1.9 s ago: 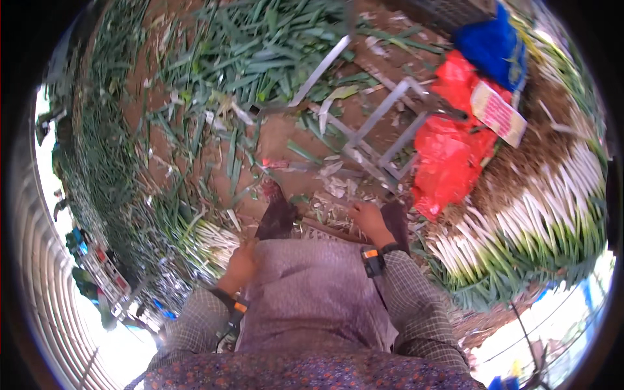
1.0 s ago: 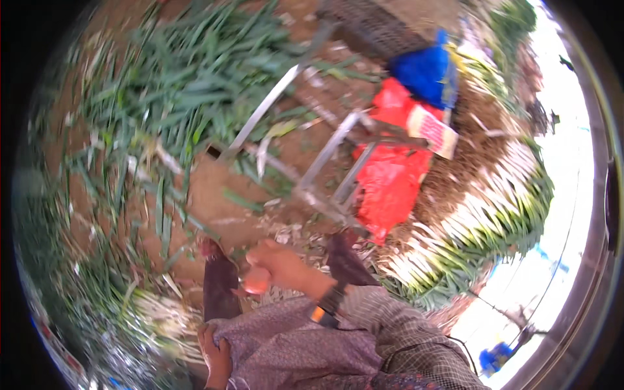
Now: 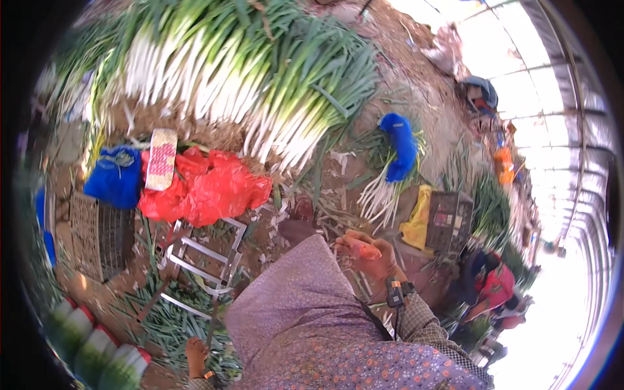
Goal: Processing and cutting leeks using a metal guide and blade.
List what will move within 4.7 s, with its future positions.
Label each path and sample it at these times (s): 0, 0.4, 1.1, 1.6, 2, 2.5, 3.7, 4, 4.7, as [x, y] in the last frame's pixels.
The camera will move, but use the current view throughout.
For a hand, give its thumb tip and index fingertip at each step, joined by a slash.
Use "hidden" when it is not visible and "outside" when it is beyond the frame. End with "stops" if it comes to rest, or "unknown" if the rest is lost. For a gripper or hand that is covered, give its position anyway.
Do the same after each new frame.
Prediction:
red-handled knife: [357, 247] [350, 201] [322, 166] [322, 166] [322, 166] [322, 166] hidden hidden hidden
metal guide plate with two prongs: hidden [408, 226] [376, 244] [378, 241] [393, 227] [364, 208] [276, 170] [262, 167] [200, 212]
left hand: [199, 340]/[199, 337] [230, 295]/[229, 292] [224, 213]/[222, 213] [331, 182]/[328, 186] [357, 178]/[352, 184] [353, 194]/[346, 200] [253, 243]/[258, 240] [251, 245]/[254, 242] [247, 343]/[247, 342]
right hand: [371, 238]/[350, 230] [368, 206]/[369, 200] [366, 250]/[371, 254] [382, 273]/[382, 273] [386, 264]/[389, 261] [379, 236]/[371, 228] [292, 179]/[285, 172] [277, 175]/[268, 167] [215, 219]/[212, 207]

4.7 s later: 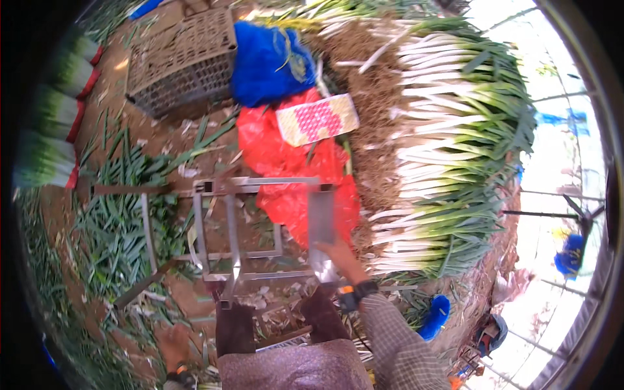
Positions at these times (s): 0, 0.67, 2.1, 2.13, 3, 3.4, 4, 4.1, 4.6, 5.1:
metal guide plate with two prongs: [321, 222] [317, 192] stops
left hand: [180, 330]/[178, 326] [131, 328]/[131, 321] [38, 226]/[39, 223] [35, 209]/[37, 206] [70, 57]/[69, 58] unknown
right hand: [320, 244]/[327, 228] [340, 336]/[342, 331] [164, 296]/[173, 294] [162, 293]/[172, 292] [134, 91]/[137, 98] [104, 81]/[105, 90] [223, 15]/[223, 19] outside/[260, 1] outside [390, 35]/[404, 40]

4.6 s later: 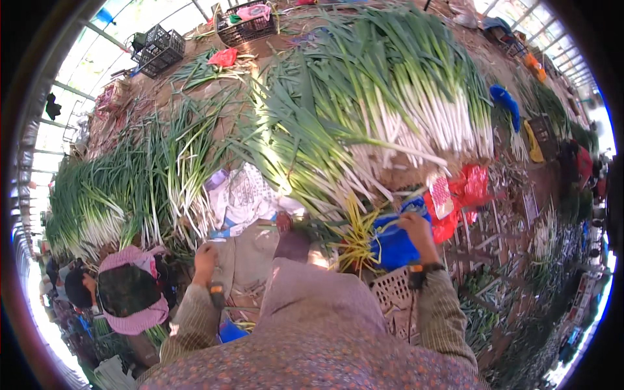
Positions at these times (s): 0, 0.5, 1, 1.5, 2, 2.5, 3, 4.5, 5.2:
large single leek: [392, 145] [363, 139] [373, 148] [432, 177] [303, 148] [340, 163] hidden hidden hidden
armful of leeks: [317, 171] [317, 171] [317, 171] [317, 171] [317, 171] [303, 190] [303, 186] [263, 205] [272, 117]
left hand: [210, 249]/[210, 250] [283, 185]/[285, 181] [237, 171]/[240, 168] [277, 221]/[278, 220] [291, 204]/[297, 208] [281, 209]/[290, 212] [298, 201]/[304, 201] [297, 227]/[305, 230] [327, 137]/[338, 143]
right hand: [398, 220]/[399, 215] [406, 158]/[404, 145] [430, 172]/[431, 164] [527, 229]/[526, 212] [350, 184]/[354, 172] [352, 177]/[355, 174] [324, 200]/[330, 191] [291, 219]/[299, 200] [341, 147]/[355, 117]

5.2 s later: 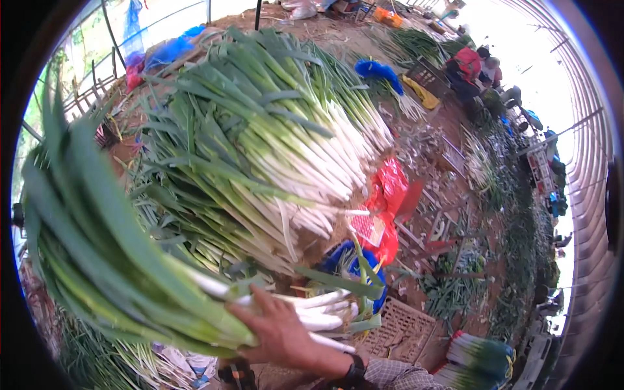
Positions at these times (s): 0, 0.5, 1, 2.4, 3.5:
armful of leeks: [171, 288] [301, 126] [294, 170] stops
leek with trimmed leaves: hidden hidden hidden [239, 342] [198, 338]
loose green leek: hidden hidden hidden [256, 290] [172, 258]
left hand: [234, 310]/[249, 299] [307, 152]/[317, 153] [313, 324]/[314, 324] [244, 332]/[244, 334] [205, 332]/[203, 332]
right hand: [256, 340]/[245, 296] [349, 101]/[361, 87] [376, 112]/[375, 99] [266, 292]/[259, 285] [186, 274]/[185, 263]

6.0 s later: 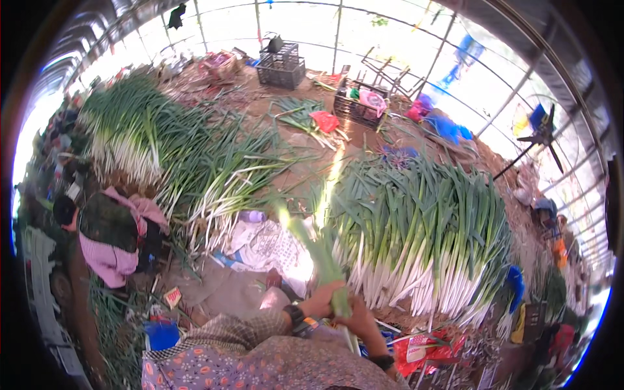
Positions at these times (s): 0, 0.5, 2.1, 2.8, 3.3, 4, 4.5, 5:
leek with trimmed leaves: [329, 273] [378, 310] hidden hidden hidden hidden hidden hidden
loose green leek: [324, 258] [382, 301] hidden hidden hidden hidden hidden hidden
left hand: [343, 285]/[348, 286] [250, 311]/[248, 306] [173, 210]/[179, 207] [168, 217]/[169, 221] [172, 249]/[173, 253] [224, 256]/[224, 257] [198, 232]/[201, 233] [218, 240]/[220, 240]
right hand: [337, 319]/[349, 297] [375, 340]/[387, 323] [267, 320]/[275, 324] [307, 302]/[325, 302] [287, 321]/[293, 320] outside [261, 371]/[262, 371] [238, 375]/[240, 375]

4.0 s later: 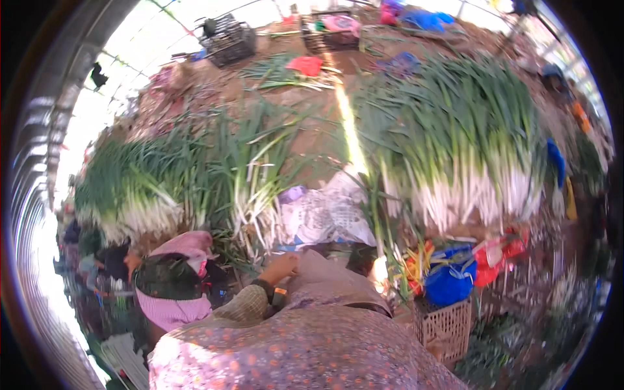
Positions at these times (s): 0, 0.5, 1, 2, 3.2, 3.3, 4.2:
left hand: [296, 262]/[296, 262] [257, 255]/[260, 254] [280, 250]/[281, 248] [320, 195]/[314, 198] [306, 365]/[305, 357] [305, 364]/[304, 357] [346, 383]/[347, 378]
right hand: [422, 347]/[424, 346] [381, 340]/[381, 339] [364, 355]/[365, 353] [334, 366]/[335, 365] outside outside outside

